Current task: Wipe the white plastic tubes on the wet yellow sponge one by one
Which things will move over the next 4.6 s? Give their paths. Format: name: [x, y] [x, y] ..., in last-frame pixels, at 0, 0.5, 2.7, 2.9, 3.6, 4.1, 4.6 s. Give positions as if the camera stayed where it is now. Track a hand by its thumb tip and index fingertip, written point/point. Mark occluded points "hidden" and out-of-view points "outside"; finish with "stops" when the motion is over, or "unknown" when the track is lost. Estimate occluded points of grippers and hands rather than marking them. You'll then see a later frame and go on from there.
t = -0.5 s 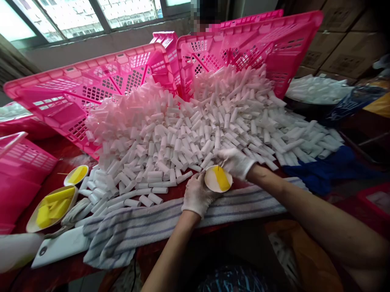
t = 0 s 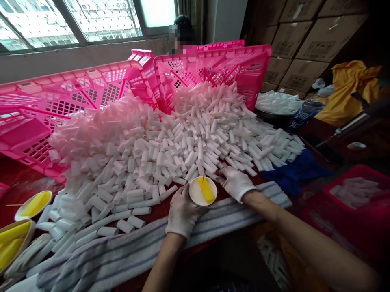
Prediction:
white plastic tube: hidden [219, 186] [236, 222] [261, 242] hidden hidden hidden
white plastic tube: hidden hidden hidden hidden [171, 189] [187, 190] [187, 192]
left hand: [206, 205]/[189, 182] [163, 195]/[165, 186] [232, 209]/[234, 222] [224, 211]/[225, 215] [174, 190]/[173, 185] [187, 195]/[186, 186] [189, 195]/[188, 188]
right hand: [217, 174]/[219, 173] [224, 181]/[218, 181] [233, 209]/[239, 221] [250, 214]/[253, 221] [253, 175]/[256, 169] [214, 190]/[212, 183] [216, 194]/[212, 187]

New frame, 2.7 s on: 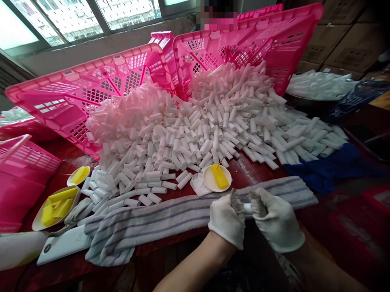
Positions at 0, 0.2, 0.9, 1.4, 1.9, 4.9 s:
white plastic tube: [249, 208] [275, 231] hidden hidden hidden hidden
white plastic tube: hidden hidden [185, 173] [200, 176] [200, 177] hidden
left hand: [246, 197]/[246, 210] [237, 198]/[238, 202] [188, 175]/[187, 169] [200, 180]/[200, 172] [201, 181]/[201, 174] [195, 186]/[203, 178]
right hand: [247, 196]/[252, 209] [265, 204]/[267, 211] [273, 167]/[277, 161] [228, 178]/[225, 171] [229, 182]/[225, 175] [229, 180]/[226, 175]

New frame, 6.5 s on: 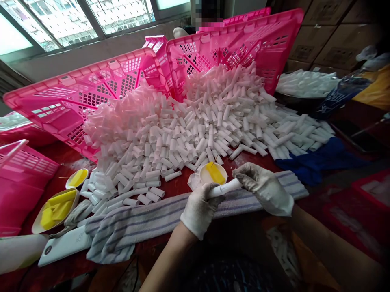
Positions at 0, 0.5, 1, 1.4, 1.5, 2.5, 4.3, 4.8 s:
white plastic tube: [231, 186] [238, 205] hidden hidden hidden hidden hidden hidden
white plastic tube: hidden hidden hidden hidden [249, 154] [222, 175] hidden hidden
white plastic tube: hidden hidden hidden hidden [178, 175] [196, 183] hidden hidden
left hand: [223, 197]/[221, 187] [236, 189]/[234, 209] [168, 173]/[171, 170] [182, 177]/[181, 172] [183, 175]/[180, 170] [199, 186]/[197, 179] [179, 169]/[175, 168] [200, 178]/[195, 173]
right hand: [233, 173]/[236, 176] [239, 196]/[244, 207] [257, 160]/[254, 158] unknown

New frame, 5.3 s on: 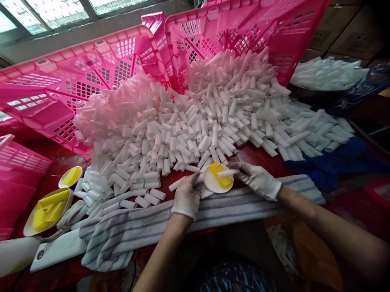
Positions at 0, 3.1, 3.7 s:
left hand: [201, 183]/[201, 174] [185, 181]/[186, 174] [189, 180]/[185, 174]

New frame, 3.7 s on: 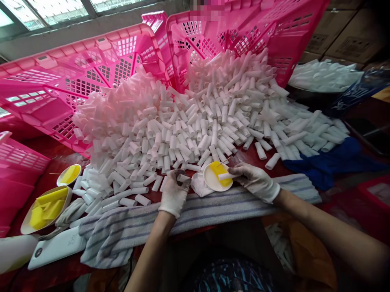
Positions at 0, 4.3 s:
left hand: [189, 178]/[185, 172] [177, 176]/[173, 174]

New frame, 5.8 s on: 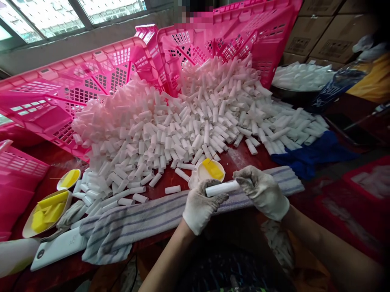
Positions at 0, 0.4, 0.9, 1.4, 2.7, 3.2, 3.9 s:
white plastic tube: [230, 186] [239, 184] [236, 213] hidden hidden hidden hidden
white plastic tube: hidden hidden hidden hidden [220, 170] [220, 174] [230, 183]
white plastic tube: hidden hidden hidden hidden [189, 178] [188, 184] [207, 189]
left hand: [232, 194]/[221, 186] [222, 191]/[221, 188] [230, 188]/[231, 214] [181, 188]/[183, 182] [191, 180]/[190, 174] [193, 183]/[189, 178] [217, 192]/[211, 184]
right hand: [234, 179]/[234, 180] [244, 172]/[244, 176] [237, 202]/[243, 215] [261, 176]/[267, 176] [221, 169]/[219, 168] [222, 175]/[218, 168] [233, 174]/[232, 174]

